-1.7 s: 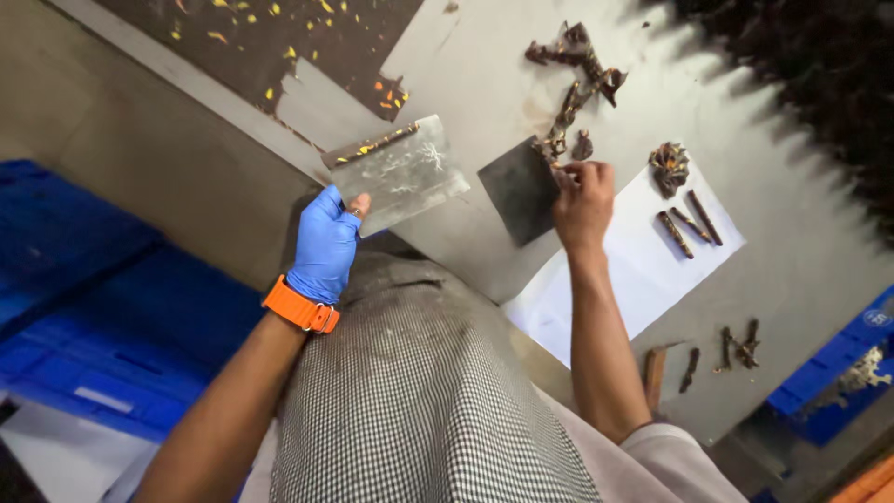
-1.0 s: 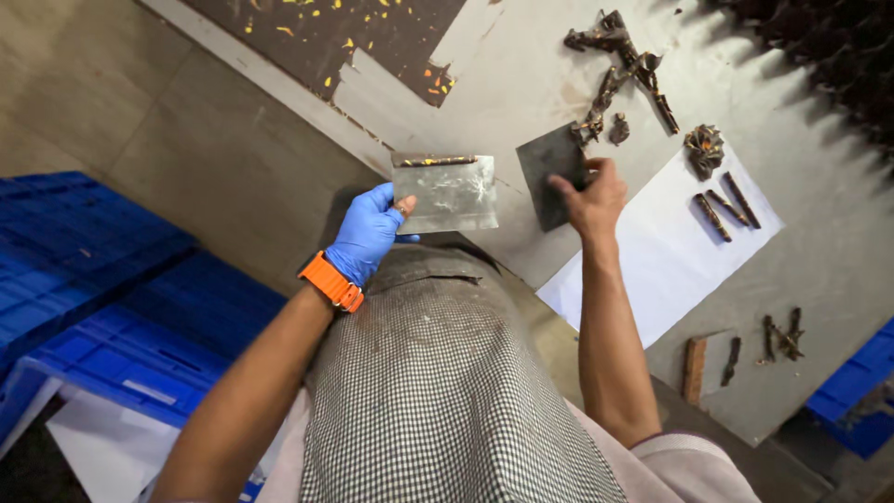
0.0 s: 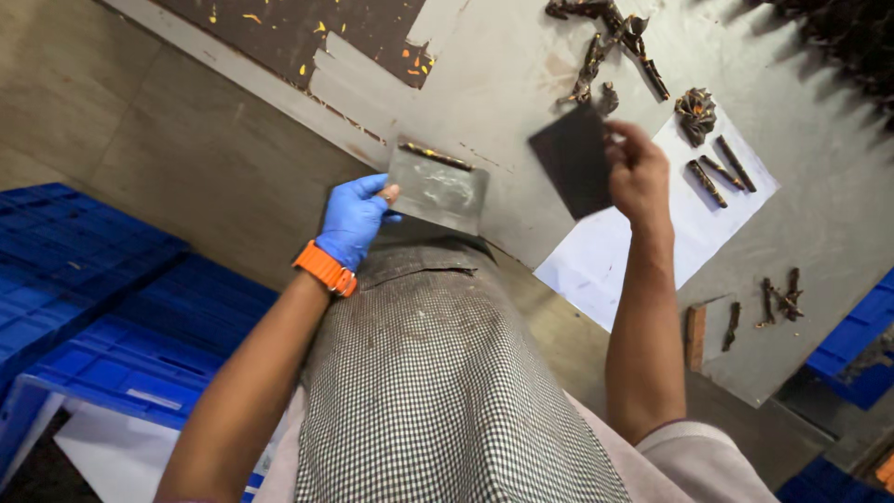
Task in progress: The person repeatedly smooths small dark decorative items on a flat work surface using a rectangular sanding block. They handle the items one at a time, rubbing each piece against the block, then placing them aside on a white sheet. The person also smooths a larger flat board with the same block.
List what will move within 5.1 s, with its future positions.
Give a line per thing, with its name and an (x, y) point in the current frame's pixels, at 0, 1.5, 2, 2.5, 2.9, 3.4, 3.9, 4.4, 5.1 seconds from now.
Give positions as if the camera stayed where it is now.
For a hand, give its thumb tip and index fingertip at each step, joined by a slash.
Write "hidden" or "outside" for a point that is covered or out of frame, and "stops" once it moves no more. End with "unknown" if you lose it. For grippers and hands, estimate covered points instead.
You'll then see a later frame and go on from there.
large rectangular metal scraper: (439, 189) (463, 178) (459, 172) (478, 195) (477, 205) (476, 188) (444, 184) (444, 189) (455, 191)
small dark scraper: (576, 161) (537, 141) (568, 146) (568, 146) (568, 146) (568, 146) (568, 146) (545, 165) (540, 100)
speckled chocolate roll: (436, 155) (465, 148) (451, 144) (473, 159) (477, 149) (484, 136) hidden hidden hidden
left hand: (396, 189)/(393, 178) (428, 178)/(425, 174) (423, 187)/(424, 179) (435, 210)/(437, 202) (441, 209)/(441, 204) (434, 210)/(432, 195) (397, 210)/(404, 202) (397, 193)/(402, 188) (418, 189)/(421, 193)
right hand: (608, 145)/(609, 121) (553, 159)/(557, 132) (436, 219)/(440, 177) (438, 209)/(456, 154) (424, 128)/(446, 64) (491, 126)/(498, 107) (586, 104)/(639, 69) (538, 212)/(572, 146) (544, 125)/(548, 104)

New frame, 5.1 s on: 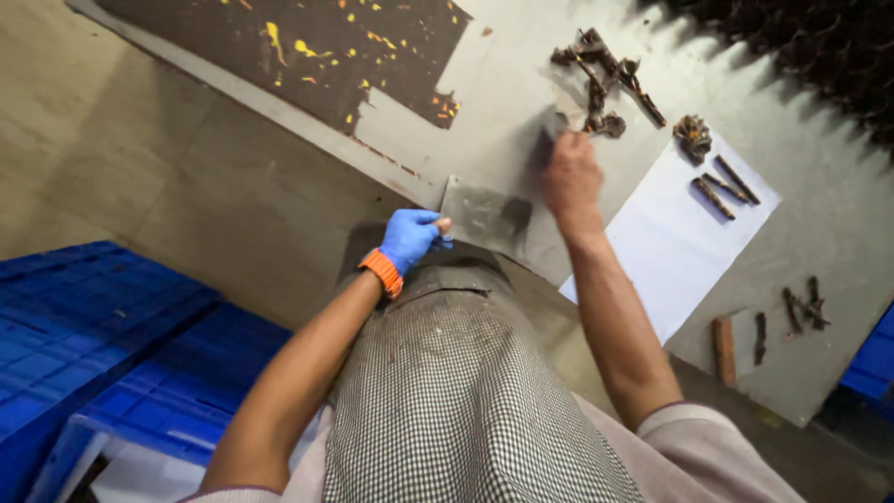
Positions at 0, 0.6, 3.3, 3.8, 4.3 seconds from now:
large rectangular metal scraper: (485, 217) (373, 228) (345, 247) (340, 244) (373, 218)
small dark scraper: (559, 129) (568, 155) stops
left hand: (451, 217)/(453, 221) (359, 240)/(350, 222) unknown
right hand: (561, 151)/(562, 134) (408, 244)/(390, 224) (352, 252)/(349, 240) (348, 245)/(345, 233) (368, 225)/(367, 213)

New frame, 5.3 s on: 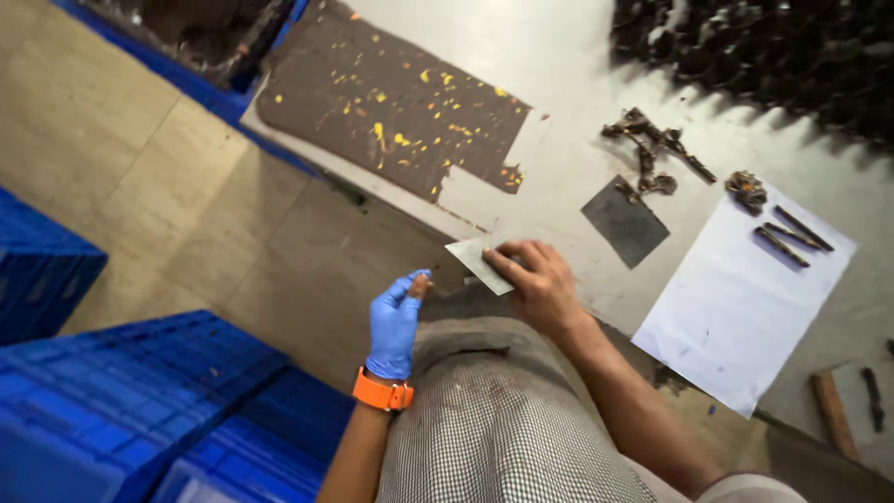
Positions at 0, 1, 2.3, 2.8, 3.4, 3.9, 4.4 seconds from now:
large rectangular metal scraper: (482, 261) (582, 172) (602, 42) (596, 49) (566, 68) (561, 61) (618, 59)
speckled chocolate roll: hidden hidden hidden hidden (536, 74) (530, 60) (572, 83)
left hand: (426, 284)/(423, 271) (489, 205)/(500, 212) (624, 99)/(578, 92) (611, 99)/(575, 96) (578, 126)/(552, 117) (567, 115)/(540, 100) (564, 106)/(555, 104)
right hand: (506, 279)/(485, 255) (570, 197)/(558, 174) (598, 71)/(578, 63) (591, 74)/(574, 67) (558, 97)/(546, 85) (550, 80)/(540, 73) (603, 82)/(595, 74)

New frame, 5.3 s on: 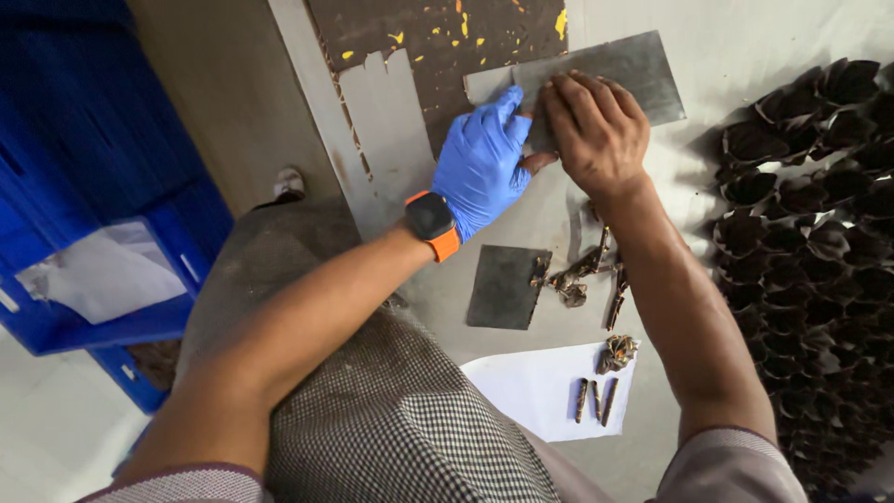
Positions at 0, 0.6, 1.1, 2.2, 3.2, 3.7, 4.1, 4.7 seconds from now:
large rectangular metal scraper: (598, 88) (534, 68) (564, 96) (571, 138) (653, 93) (553, 190) (405, 222) (286, 211)
small dark scraper: (507, 288) (507, 288) (507, 288) (507, 288) (507, 288) (507, 288) (507, 288) (408, 259)
speckled chocolate roll: hidden (514, 41) (542, 58) (567, 85) (658, 22) (637, 107) (601, 158) (601, 158)
thin ragged chocolate strip: hidden hidden hidden hidden hidden (574, 140) (442, 175) (334, 160)
left hand: (549, 160)/(525, 106) (481, 143)/(461, 100) (500, 170)/(480, 109) (527, 133)/(513, 144) (639, 45)/(633, 63) (510, 149)/(488, 157) (351, 179)/(372, 164) (212, 189)/(258, 168)
right hand: (534, 123)/(547, 85) (464, 101)/(481, 61) (518, 106)/(520, 84) (537, 209)/(590, 154) (691, 56)/(736, 3) (670, 128)/(675, 114) (471, 304)/(529, 311) (387, 304)/(424, 275)

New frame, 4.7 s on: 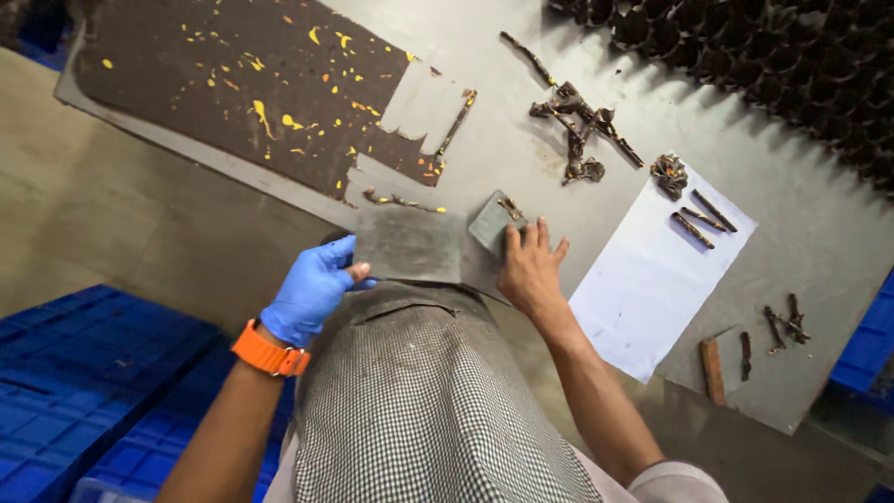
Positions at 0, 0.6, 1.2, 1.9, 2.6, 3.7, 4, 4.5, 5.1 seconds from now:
large rectangular metal scraper: (409, 246) (492, 252) (461, 227) (328, 249) (291, 224) (444, 201) (519, 169) (486, 18) (466, 22)
small dark scraper: (496, 225) (525, 175) (557, 171) stops
speckled chocolate roll: (455, 123) (455, 123) (455, 123) (455, 131) (492, 148) (670, 199) (710, 211) stops
thin ragged chocolate strip: (405, 201) (539, 166) (579, 150) stops
left hand: (368, 267)/(376, 240) (463, 247)/(465, 242) (427, 241)/(430, 238) (303, 286)/(301, 280) (259, 267)/(252, 258) (408, 226)/(412, 231) (499, 198)/(503, 199) (485, 109)/(441, 88) (484, 82)/(448, 78)
right hand: (513, 265)/(514, 223) (536, 199)/(536, 191) (474, 249)/(485, 220) (477, 130)/(458, 119) (507, 153)/(501, 147) (649, 211)/(671, 185) (518, 198)/(509, 155) (480, 46)/(454, 39) (460, 52)/(441, 41)

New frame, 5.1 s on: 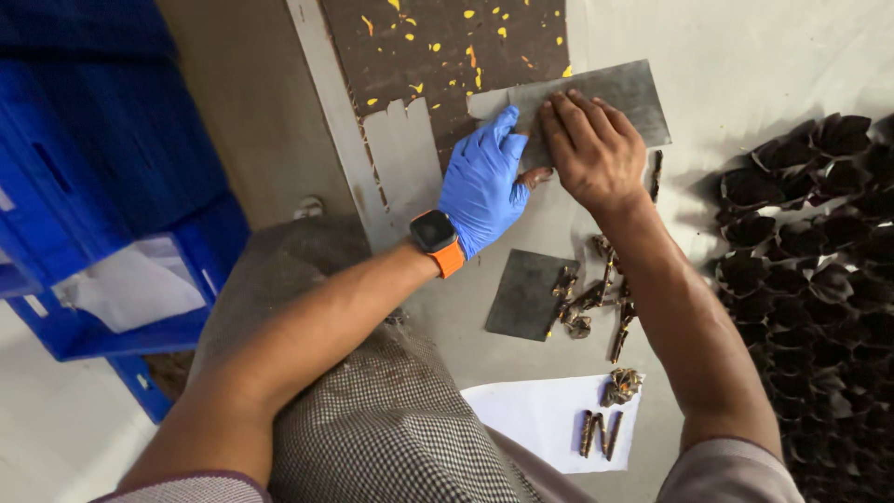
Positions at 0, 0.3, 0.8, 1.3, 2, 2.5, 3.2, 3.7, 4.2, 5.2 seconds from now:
large rectangular metal scraper: (587, 112) (551, 109) (532, 93) (598, 140) (589, 186) (613, 186) (620, 178) (623, 179) (685, 235) (295, 138)
speckled chocolate roll: hidden hidden (510, 52) (567, 105) (554, 146) (557, 140) (583, 131) (593, 135) (583, 136) hidden
left hand: (542, 173)/(520, 133) (507, 173)/(488, 129) (484, 153)/(465, 107) (518, 193)/(538, 140) (497, 178)/(505, 133) (510, 157)/(495, 145) (533, 125)/(552, 106) (612, 137)/(632, 10) (621, 100)/(609, 40) (274, 204)/(283, 198)
right hand: (549, 131)/(546, 101) (496, 137)/(513, 96) (489, 105)/(488, 77) (559, 164)/(563, 159) (570, 213)/(574, 209) (598, 212)/(601, 208) (601, 207)/(606, 203) (596, 207)/(597, 202) (642, 241)/(652, 244) (524, 58)/outside

